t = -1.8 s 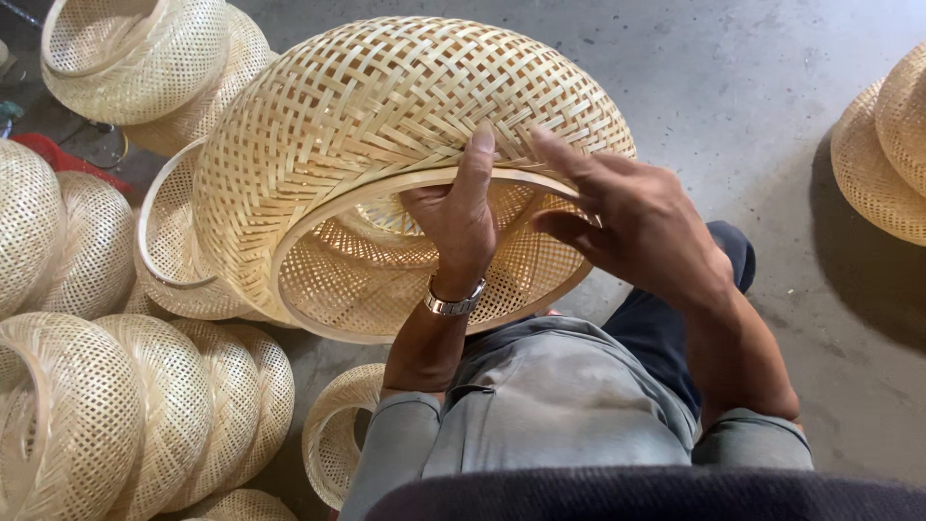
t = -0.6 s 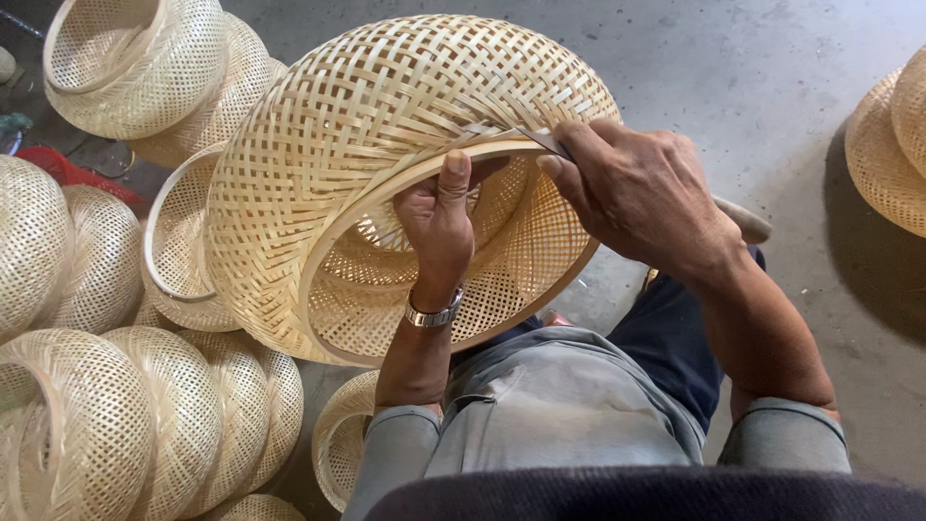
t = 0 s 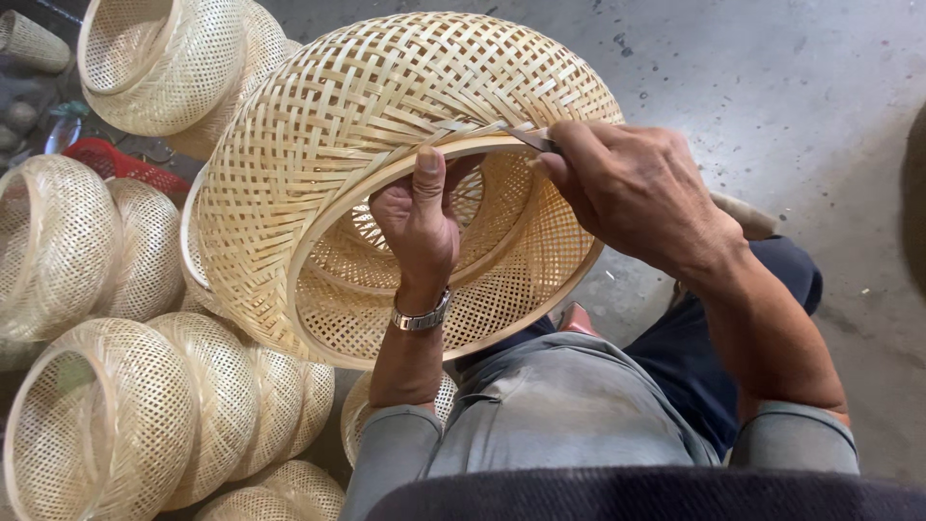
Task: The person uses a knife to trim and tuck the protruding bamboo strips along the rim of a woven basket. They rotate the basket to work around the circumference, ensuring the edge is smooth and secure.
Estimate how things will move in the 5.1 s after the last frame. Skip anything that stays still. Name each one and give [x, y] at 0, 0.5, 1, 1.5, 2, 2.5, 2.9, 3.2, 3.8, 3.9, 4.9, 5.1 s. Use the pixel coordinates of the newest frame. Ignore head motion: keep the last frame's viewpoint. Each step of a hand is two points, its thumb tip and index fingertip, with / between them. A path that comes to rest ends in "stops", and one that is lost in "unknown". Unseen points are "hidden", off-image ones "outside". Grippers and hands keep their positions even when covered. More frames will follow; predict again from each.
round woven bamboo basket: [408, 188] [424, 180] [422, 179] [422, 181] [425, 177] [416, 180] [421, 178] [424, 177] [433, 172] [434, 173] [425, 152] [506, 161]
knife with wooden handle: [647, 179] [675, 162] [667, 164] [667, 168] [613, 182] [618, 170] [625, 155] [622, 151] [633, 123] [627, 121] [625, 247] [654, 292]
left hand: [427, 158]/[438, 146] [438, 163]/[463, 154] [443, 163]/[468, 149] [448, 157]/[474, 157] [458, 143]/[478, 160] [488, 145]/[489, 127] [502, 141]/[506, 124] [507, 138]/[508, 121] [519, 137]/[522, 122] [519, 138]/[522, 122] [528, 121]/[538, 132] [604, 147]/[603, 156]
right hand: [540, 165]/[570, 160] [544, 156]/[591, 161] [537, 140]/[583, 144] [537, 139]/[581, 158] [547, 172]/[531, 136] [551, 146]/[533, 114] [550, 130]/[531, 110] [557, 127]/[532, 105] [562, 98]/[549, 90] [565, 97]/[543, 91] [578, 256]/[615, 194] [611, 284]/[647, 249]

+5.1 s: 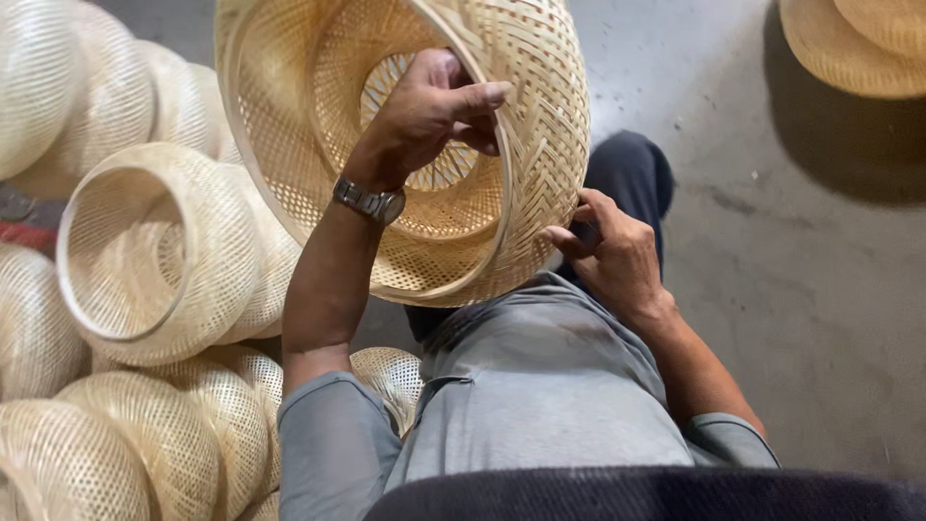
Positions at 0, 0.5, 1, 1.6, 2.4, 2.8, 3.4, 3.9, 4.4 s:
round woven bamboo basket: [402, 123] [497, 118] [505, 110] [502, 112] stops
knife with wooden handle: [586, 232] [646, 222] [716, 211] [728, 239] [686, 227] [694, 223] [709, 202] [687, 174] [680, 169]
left hand: [501, 87]/[504, 97] [618, 113]/[612, 126] [616, 123]/[616, 144] [616, 130]/[615, 150] [615, 127]/[611, 149] [616, 128]/[606, 151] [618, 129]/[611, 149] stops
right hand: [543, 233]/[572, 188] [571, 261]/[609, 256] [646, 189]/[682, 134] [647, 207]/[676, 157] [644, 194]/[657, 141] [634, 211]/[655, 147] [639, 187]/[634, 152] [618, 184]/[634, 164] [627, 181]/[633, 162]

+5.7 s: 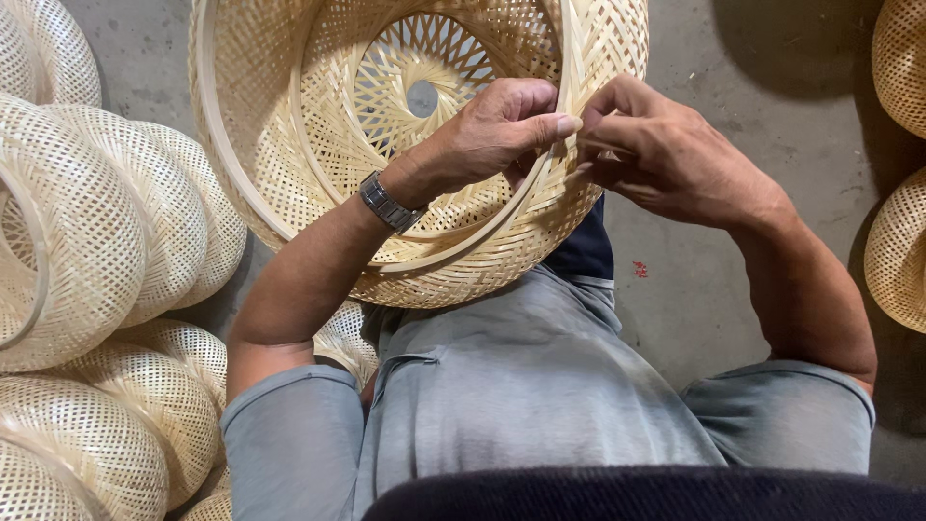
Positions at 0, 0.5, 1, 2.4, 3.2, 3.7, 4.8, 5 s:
round woven bamboo basket: [418, 104] [420, 105] [418, 104] [427, 98] [426, 99] [431, 95] stops
knife with wooden handle: [637, 156] [633, 150] [632, 150] [662, 132] [653, 207] [647, 212] stops
right hand: [579, 178]/[588, 155] [593, 176]/[590, 170] [590, 176]/[596, 164] [565, 150]/[566, 130] [558, 212]/[580, 141] [558, 218]/[579, 154] [564, 202]/[585, 150] [566, 205]/[587, 148]

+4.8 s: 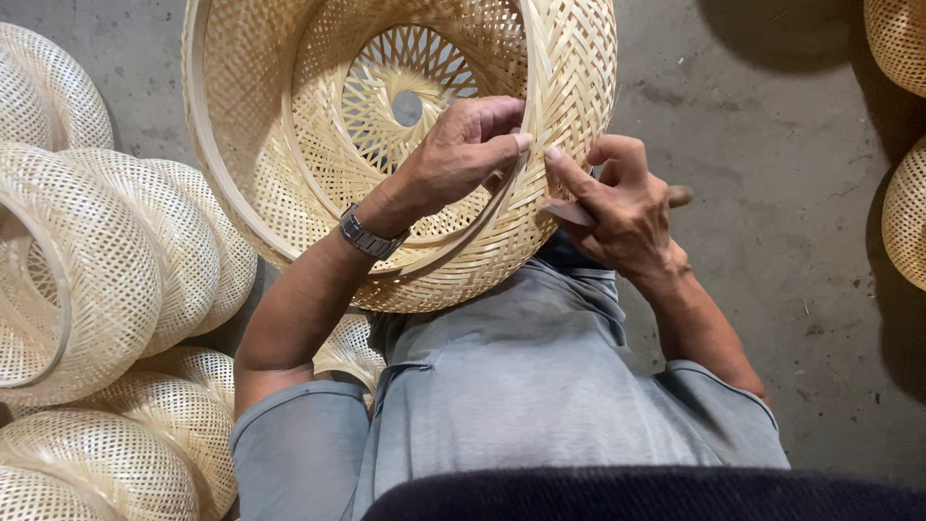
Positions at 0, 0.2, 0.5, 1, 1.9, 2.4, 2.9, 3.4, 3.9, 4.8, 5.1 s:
round woven bamboo basket: [401, 110] [400, 112] [406, 110] [416, 116] [420, 129] [406, 96] [356, 61] [365, 66] [364, 78] [403, 80] [397, 94]
knife with wooden handle: [616, 204] [615, 202] [621, 203] [645, 215] [656, 178] [661, 157] [659, 152] [706, 113] outside [586, 203] [564, 255]
left hand: [527, 136]/[543, 135] [530, 133]/[546, 136] [532, 131]/[550, 128] [536, 141]/[555, 125] [206, 85]/[146, 61] [194, 170]/[200, 132] [177, 204]/[159, 141] [187, 217]/[163, 163] [189, 227]/[159, 163] [197, 232]/[166, 165] [200, 231]/[168, 165]
right hand: [537, 203]/[552, 150] [540, 206]/[554, 148] [543, 204]/[560, 147] [565, 186]/[584, 119] [578, 121]/[621, 30] [592, 139]/[648, 20] [631, 122]/[645, 36] [651, 59]/outside outside [585, 21]/outside [470, 298]/[467, 230]

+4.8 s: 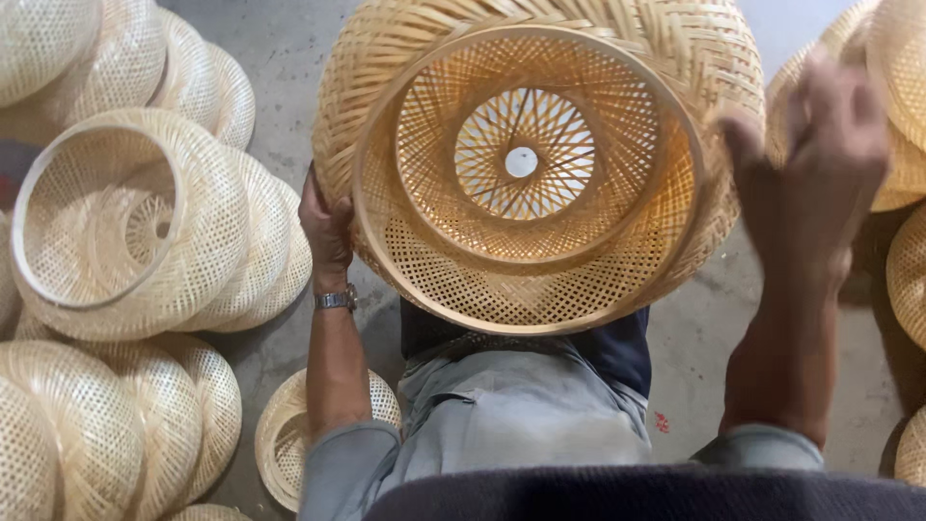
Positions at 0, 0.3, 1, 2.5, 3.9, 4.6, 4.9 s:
round woven bamboo basket: [535, 148] [537, 152] [533, 149] [522, 174] [520, 132] [510, 145] [499, 142]
knife with wooden handle: [658, 276] [627, 315] [642, 294] [709, 330] [614, 244] [615, 239] [598, 223]
left hand: [346, 198]/[332, 149] [350, 198]/[334, 149] [360, 149]/[338, 118] [518, 286]/[485, 288] [417, 140]/[453, 141] [402, 178]/[437, 173] [409, 192]/[442, 188]
right hand: [706, 138]/[774, 85] [532, 329]/[547, 272] [575, 299]/[574, 288] [728, 268]/[691, 255] [601, 228]/[583, 220] [614, 214]/[603, 180] [597, 185]/[584, 153]

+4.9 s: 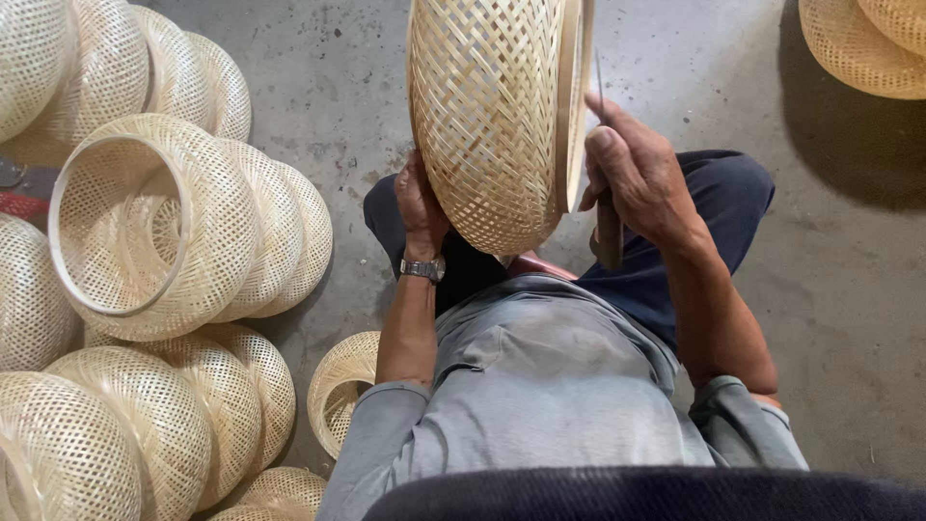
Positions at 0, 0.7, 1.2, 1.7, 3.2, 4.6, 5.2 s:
round woven bamboo basket: [499, 94] [504, 101] [507, 100] [517, 109] [539, 100] [545, 116] [535, 120]
knife with wooden handle: [606, 171] [597, 221] [600, 225] hidden [635, 153] [675, 156] [632, 136]
left hand: [410, 158]/[444, 151] [426, 174]/[456, 170] [439, 182]/[466, 196] [440, 176]/[460, 200] [433, 140]/[464, 154] [438, 184]/[462, 203] [453, 194]/[482, 210]
right hand: [601, 130]/[587, 94] [571, 128]/[574, 70] [563, 127]/[571, 76] [631, 105]/[643, 58] [582, 147]/[597, 109] [628, 103]/[676, 47] [608, 94]/[600, 91]

